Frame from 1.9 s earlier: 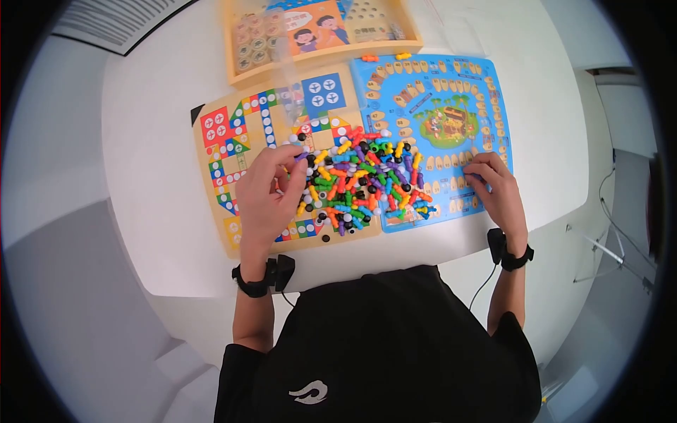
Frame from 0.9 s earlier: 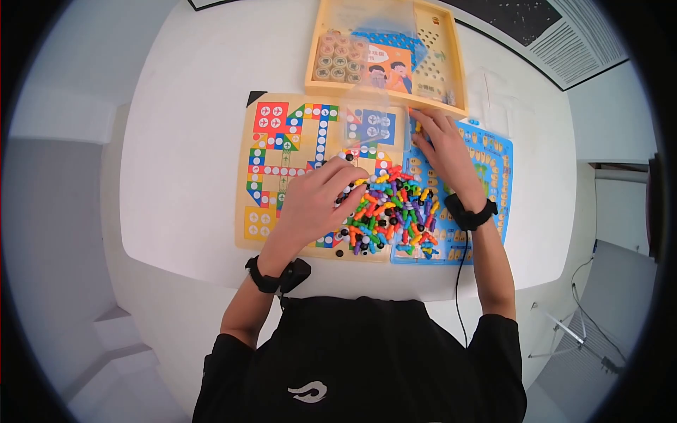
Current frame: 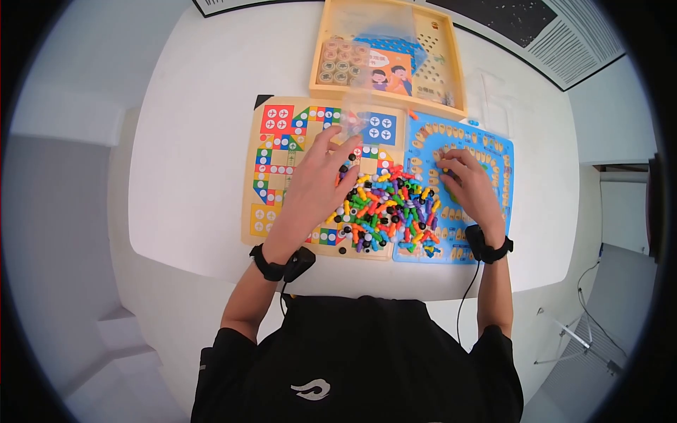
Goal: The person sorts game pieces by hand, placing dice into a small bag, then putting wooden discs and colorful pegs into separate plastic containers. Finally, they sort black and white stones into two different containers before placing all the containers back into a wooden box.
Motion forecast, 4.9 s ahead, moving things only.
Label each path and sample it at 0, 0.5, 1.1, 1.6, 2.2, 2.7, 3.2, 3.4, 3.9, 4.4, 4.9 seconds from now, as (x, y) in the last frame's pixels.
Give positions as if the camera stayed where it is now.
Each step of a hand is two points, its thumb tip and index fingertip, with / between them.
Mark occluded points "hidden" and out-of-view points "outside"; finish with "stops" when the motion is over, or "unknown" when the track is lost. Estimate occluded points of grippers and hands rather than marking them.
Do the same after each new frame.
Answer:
clear plastic hinged container: (366, 125) (354, 124) (378, 125) (382, 130) stops
yellow peg: hidden hidden hidden hidden (389, 134) (400, 116) stops
orange peg: (413, 114) (413, 114) (413, 114) (413, 114) (413, 114) (414, 116) (385, 160) stops
purple peg: hidden hidden hidden hidden hidden hidden hidden (417, 155) (381, 116) stops
left hand: (358, 170)/(361, 140) (344, 147)/(335, 112) (359, 118)/(356, 97) (354, 126)/(348, 107) (367, 172)/(373, 150) (354, 187)/(357, 168) (349, 179)/(352, 171) (350, 177)/(351, 169) (349, 183)/(350, 172) (357, 197)/(366, 183) (356, 194)/(363, 184)
right hand: (445, 177)/(443, 167) (446, 173)/(444, 168) (445, 172)/(444, 169) (447, 173)/(445, 168) (406, 144)/(402, 135) (417, 120)/(418, 114) (423, 155)/(426, 143) (414, 164)/(416, 151) (469, 137)/(470, 126) (476, 129)/(476, 117) (476, 129)/(477, 126)

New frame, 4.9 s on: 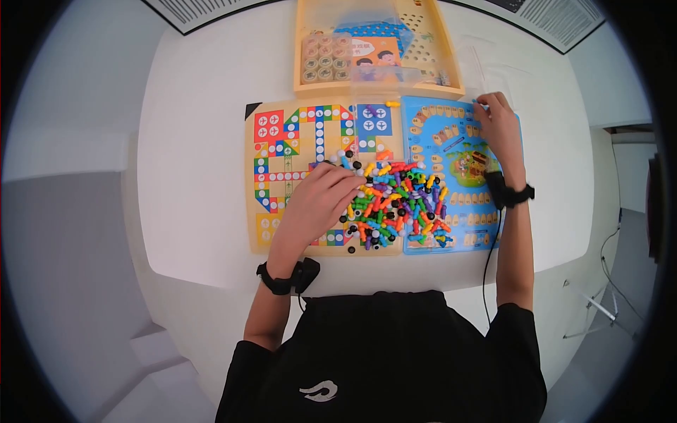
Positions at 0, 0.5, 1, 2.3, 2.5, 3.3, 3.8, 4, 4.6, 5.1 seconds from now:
light blue peg: (478, 105) (354, 125) stops
green peg: hidden hidden hidden (415, 131) (383, 108) stops
yellow peg: hidden hidden hidden (370, 133) (360, 137) (355, 130) stops
green peg: hidden hidden hidden hidden hidden (408, 170) (422, 165) (423, 161) (358, 135) (358, 135)
left hand: (356, 192)/(362, 180) (373, 204)/(378, 184) (377, 205)/(377, 194) (375, 138)/(375, 119) (365, 149)/(364, 131) (368, 194)/(369, 187) (371, 195)/(371, 186) (371, 195)/(372, 187) (368, 196)/(367, 187) (372, 197)/(371, 182)
right hand: (476, 106)/(477, 103) (406, 161)/(402, 141) (413, 191)/(405, 178) (416, 150)/(411, 134) (412, 155)/(405, 134) (422, 179)/(418, 166) (436, 167)/(428, 163) (436, 166)/(432, 160) (417, 152)/(413, 129) (445, 169)/(443, 154)

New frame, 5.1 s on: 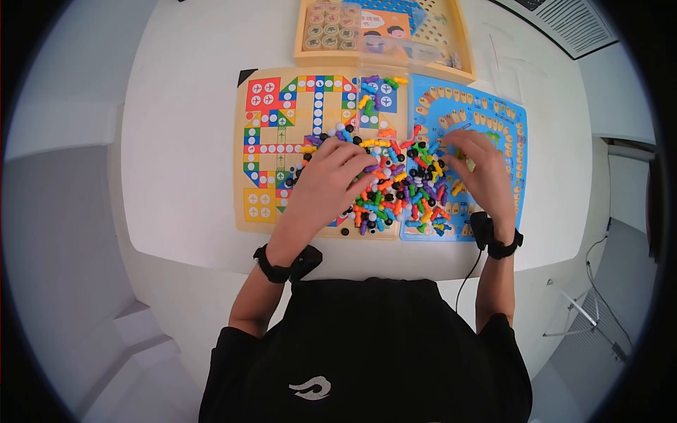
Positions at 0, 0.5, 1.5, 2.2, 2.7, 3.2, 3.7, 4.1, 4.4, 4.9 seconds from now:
red peg: hidden hidden hidden (416, 130) (417, 132) (418, 130) (375, 85) hidden hidden hidden
small yellow pawn: hidden hidden hidden hidden (431, 247) (431, 247) (431, 247) (445, 242) (453, 239) hidden
left hand: (372, 177)/(373, 161) (378, 184)/(381, 168) (365, 138)/(365, 119) (339, 183)/(339, 167) (345, 187)/(348, 171) (349, 190)/(354, 177) (394, 229)/(408, 220) (414, 248)/(429, 241) (413, 247)/(423, 242) (390, 184)/(395, 173)
right hand: (451, 154)/(451, 139) (422, 165)/(422, 157) (416, 151)/(422, 137) (430, 152)/(431, 138) (423, 147)/(428, 136) (419, 134)/(425, 127) (435, 133)/(440, 112) (439, 257)/(444, 247) (452, 247)/(456, 239) (444, 205)/(451, 196)

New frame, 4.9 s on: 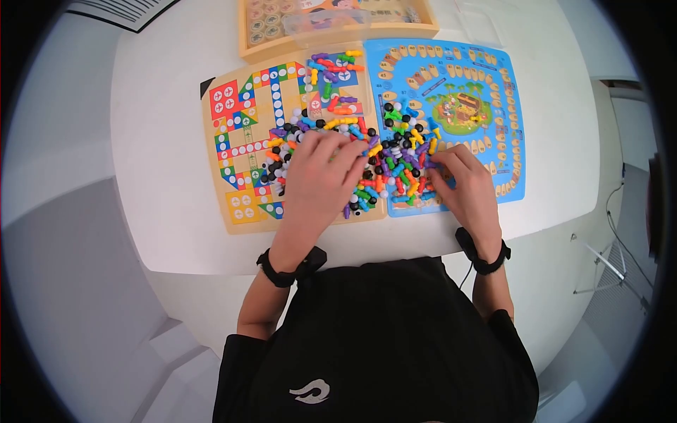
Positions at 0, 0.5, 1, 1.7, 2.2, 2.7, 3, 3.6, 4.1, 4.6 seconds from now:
purple peg: hidden (427, 151) (446, 135) hidden hidden hidden hidden hidden hidden hidden
yellow peg: hidden hidden hidden (280, 151) (323, 104) (343, 98) (327, 69) stops
orange peg: hidden hidden hidden hidden hidden hidden hidden (303, 146) (321, 111) (320, 99)
left hand: (362, 160)/(363, 148) (304, 153)/(303, 135) (249, 184)/(244, 169) (279, 157)/(277, 145) (312, 113)/(313, 99) (333, 102)/(336, 92) (320, 92)/(324, 80) (296, 152)/(293, 140) (311, 120)/(307, 104) (286, 157)/(285, 135)
right hand: (431, 172)/(437, 161) (433, 158)/(435, 146) (451, 141)/(451, 128) (381, 142)/(376, 128) (405, 147)/(402, 131) (411, 152)/(409, 137) (398, 150)/(394, 134) (357, 146)/(341, 129) (356, 137)/(348, 126) (372, 133)/(363, 120)

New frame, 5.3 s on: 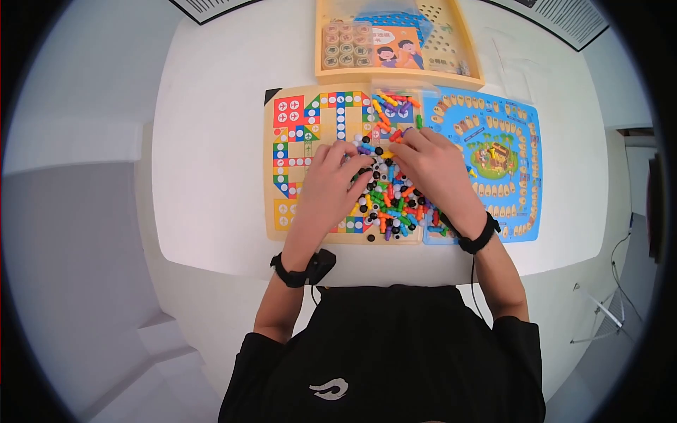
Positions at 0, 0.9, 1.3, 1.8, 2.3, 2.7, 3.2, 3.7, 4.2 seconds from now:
yellow peg: hidden (354, 206) (355, 201) (356, 195) (397, 129) (390, 126) stops
left hand: (369, 177)/(370, 163) (354, 214)/(354, 196) (350, 210)/(357, 198) (353, 201)/(358, 189) (396, 141)/(395, 119) (377, 179)/(379, 161) (338, 196)/(339, 180) (367, 197)/(370, 179) (353, 195)/(356, 180)
right hand: (404, 160)/(398, 150) (388, 187)/(382, 171) (384, 203)/(375, 191) (422, 137)/(419, 115) (474, 183)/(476, 169) (437, 169)/(434, 158) (428, 139)/(428, 127) (406, 202)/(396, 191) (399, 194)/(396, 188)

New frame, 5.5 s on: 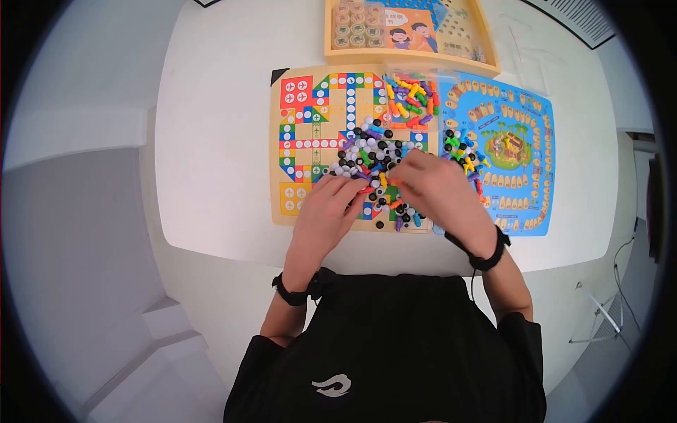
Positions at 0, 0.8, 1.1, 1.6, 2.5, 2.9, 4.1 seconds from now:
red peg: (366, 190) (397, 108) hidden hidden hidden hidden hidden
green peg: hidden hidden hidden hidden (428, 191) (412, 115) hidden
left hand: (363, 197)/(363, 184) (394, 125)/(392, 110) (392, 201)/(395, 184) (399, 207)/(409, 190) (389, 125)/(388, 103) (411, 211)/(417, 195) (407, 119)/(408, 110)
right hand: (407, 188)/(399, 179) (428, 201)/(433, 200) (432, 191)/(436, 186) (435, 206)/(432, 191) (444, 198)/(438, 185) (441, 157)/(438, 139) (473, 169)/(472, 153)

